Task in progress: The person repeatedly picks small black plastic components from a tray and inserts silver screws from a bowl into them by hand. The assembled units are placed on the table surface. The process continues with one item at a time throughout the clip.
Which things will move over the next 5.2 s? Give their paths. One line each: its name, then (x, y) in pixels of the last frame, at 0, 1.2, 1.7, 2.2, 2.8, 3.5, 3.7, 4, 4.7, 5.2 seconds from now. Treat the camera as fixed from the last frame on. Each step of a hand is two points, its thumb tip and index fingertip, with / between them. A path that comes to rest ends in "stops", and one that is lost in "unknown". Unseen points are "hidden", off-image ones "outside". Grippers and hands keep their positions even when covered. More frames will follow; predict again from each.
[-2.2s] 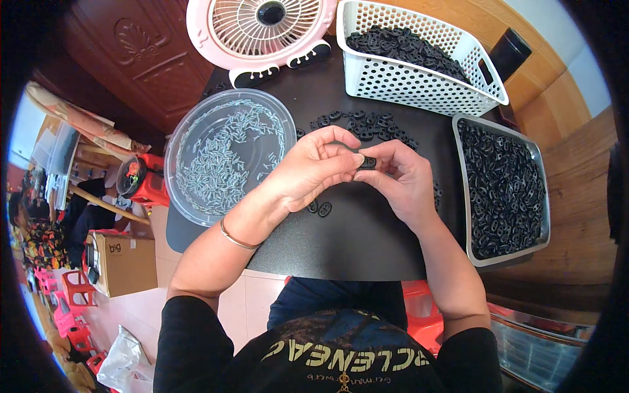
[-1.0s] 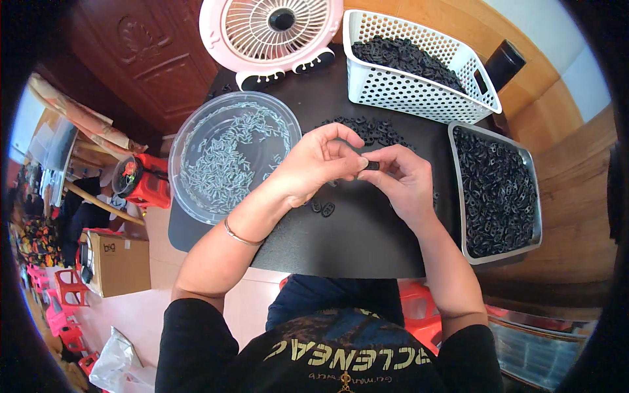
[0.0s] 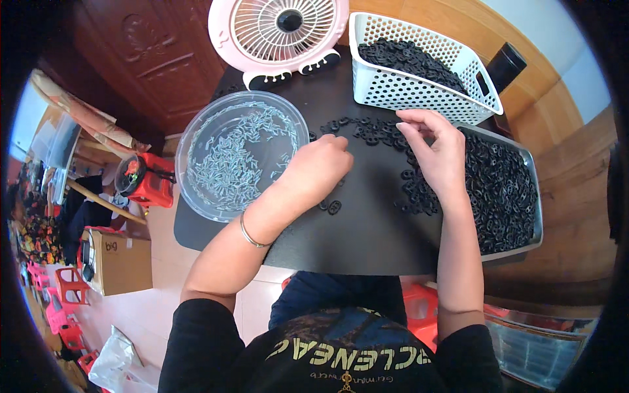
small black plastic insert: hidden (277, 74) (276, 72) (361, 133) (367, 144) (371, 138) (368, 137) (372, 143) (355, 125) (351, 121)
left hand: (336, 168)/(340, 164) (271, 73)/(277, 70) (267, 75)/(270, 72) (352, 132)/(360, 120) (361, 146)/(366, 136) (363, 142)/(364, 131) (360, 141)/(362, 130) (364, 144)/(366, 137) (349, 129)/(352, 117) (345, 121)/(350, 114)
right hand: (403, 127)/(403, 114) (293, 145)/(293, 146) (291, 141)/(292, 137) (378, 137)/(373, 128) (377, 147)/(375, 140) (384, 141)/(377, 134) (382, 145)/(376, 135) (379, 149)/(377, 140) (364, 163)/(361, 156) (379, 146)/(375, 136)

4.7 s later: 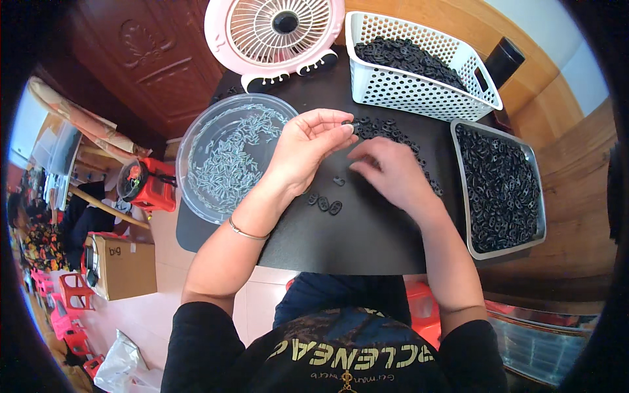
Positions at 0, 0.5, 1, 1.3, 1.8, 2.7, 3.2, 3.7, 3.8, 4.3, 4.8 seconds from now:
small black plastic insert: (352, 125) (348, 121) (352, 126) (356, 133) (366, 146) (366, 145) stops
small silver metal pin: hidden hidden hidden (360, 133) (370, 147) hidden hidden hidden hidden hidden hidden
left hand: (346, 129)/(349, 117) (342, 121)/(347, 115) (346, 126)/(351, 119) (351, 134)/(356, 126) (361, 148)/(364, 141) (360, 148)/(362, 140) (363, 146)/(367, 136) (360, 143)/(364, 137) stops
right hand: (363, 163)/(360, 156) (377, 145)/(374, 136) (359, 158)/(361, 147) (381, 148)/(377, 140) (389, 140)/(388, 130) (378, 150)/(378, 139) (374, 154)/(371, 137) (371, 154)/(373, 142) (372, 152)/(374, 142) stops

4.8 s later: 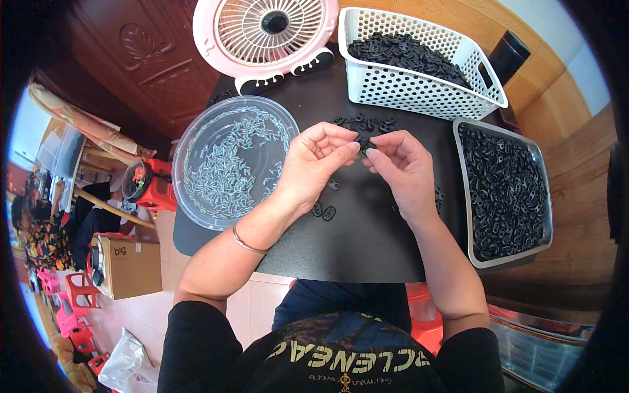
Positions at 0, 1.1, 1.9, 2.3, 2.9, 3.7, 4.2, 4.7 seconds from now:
small black plastic insert: (361, 143) (361, 146) (360, 150) (362, 154) (361, 157) (361, 159) (360, 161) (402, 118)
black oval plastic buckle frame: (364, 143) (363, 146) (361, 150) (363, 154) (362, 157) (362, 159) (361, 161) (402, 118)
right hand: (371, 153)/(374, 143) (369, 156)/(373, 148) (359, 168)/(363, 138) (354, 171)/(360, 143) (353, 172)/(360, 148) (354, 172)/(360, 149) (355, 174)/(360, 151) (392, 127)/(407, 104)

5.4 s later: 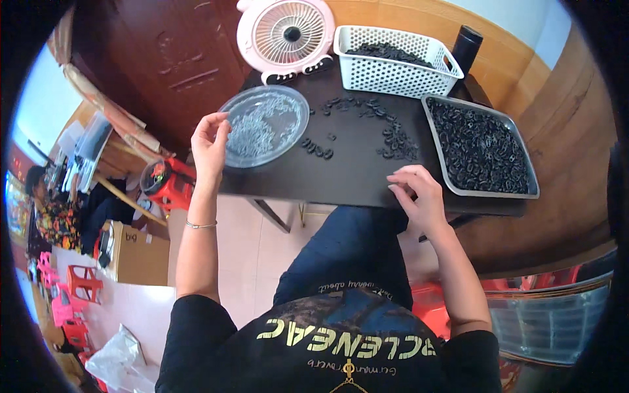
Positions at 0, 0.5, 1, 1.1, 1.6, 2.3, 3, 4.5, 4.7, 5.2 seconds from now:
small black plastic insert: (331, 137) (331, 137) (331, 137) (331, 137) (331, 137) (331, 137) (333, 137) (353, 120) (355, 119) (359, 116)
left hand: (228, 122)/(229, 115) (218, 155)/(214, 145) (225, 151)/(220, 148) (227, 152)/(222, 151) (227, 155)/(224, 154) (242, 166)/(239, 165) (267, 125)/(272, 116) (343, 111)/(350, 109) (343, 115)/(351, 117) (343, 114)/(348, 120)
right hand: (395, 185)/(395, 178) (396, 182)/(398, 179) (396, 183)/(398, 181) (396, 183)/(398, 180) (395, 185)/(397, 186) (380, 174)/(378, 171) (343, 141)/(336, 133) (358, 119)/(356, 115) (358, 118)/(357, 112) (360, 118)/(356, 106)

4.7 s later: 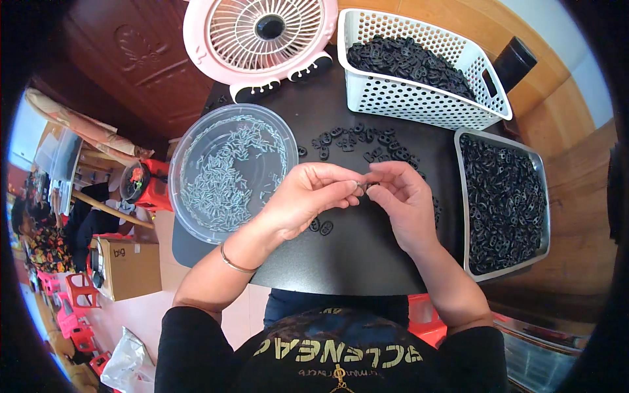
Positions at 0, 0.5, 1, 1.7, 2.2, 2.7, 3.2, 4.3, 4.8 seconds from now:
small black plastic insert: (368, 186) (375, 185) (369, 183) (366, 184) (364, 183) (364, 187) (365, 183) (398, 159) (393, 160)
left hand: (352, 183)/(362, 181) (351, 180)/(357, 184) (354, 183)/(358, 186) (354, 188)/(356, 185) (353, 182)/(353, 186) (352, 192)/(352, 192) (355, 188)/(355, 183) (331, 143)/(342, 122) (335, 158)/(345, 148)
right hand: (373, 187)/(372, 175) (376, 188)/(371, 171) (375, 189)/(371, 174) (371, 190)/(367, 178) (372, 186)/(371, 173) (370, 189)/(371, 181) (371, 189)/(372, 179) (397, 167)/(398, 153) (394, 166)/(393, 153)

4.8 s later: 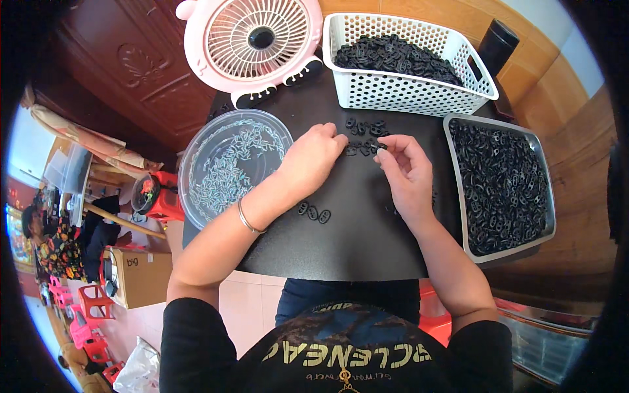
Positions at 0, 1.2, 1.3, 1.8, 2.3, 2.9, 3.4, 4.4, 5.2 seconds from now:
small black plastic insert: (381, 147) (365, 165) (362, 165) (361, 167) (358, 166) (354, 172) stops
left hand: (330, 152)/(338, 143) (344, 168)/(347, 156) (345, 169)/(348, 156) (347, 172)/(348, 159) (343, 168)/(352, 156) (344, 167)/(348, 166) stops
right hand: (383, 153)/(381, 142) (368, 170)/(368, 161) (366, 171)/(368, 161) (364, 173)/(367, 163) (361, 178)/(363, 160) (353, 187)/(353, 157) (352, 190)/(353, 164) (350, 182)/(353, 164) (348, 184)/(353, 164)

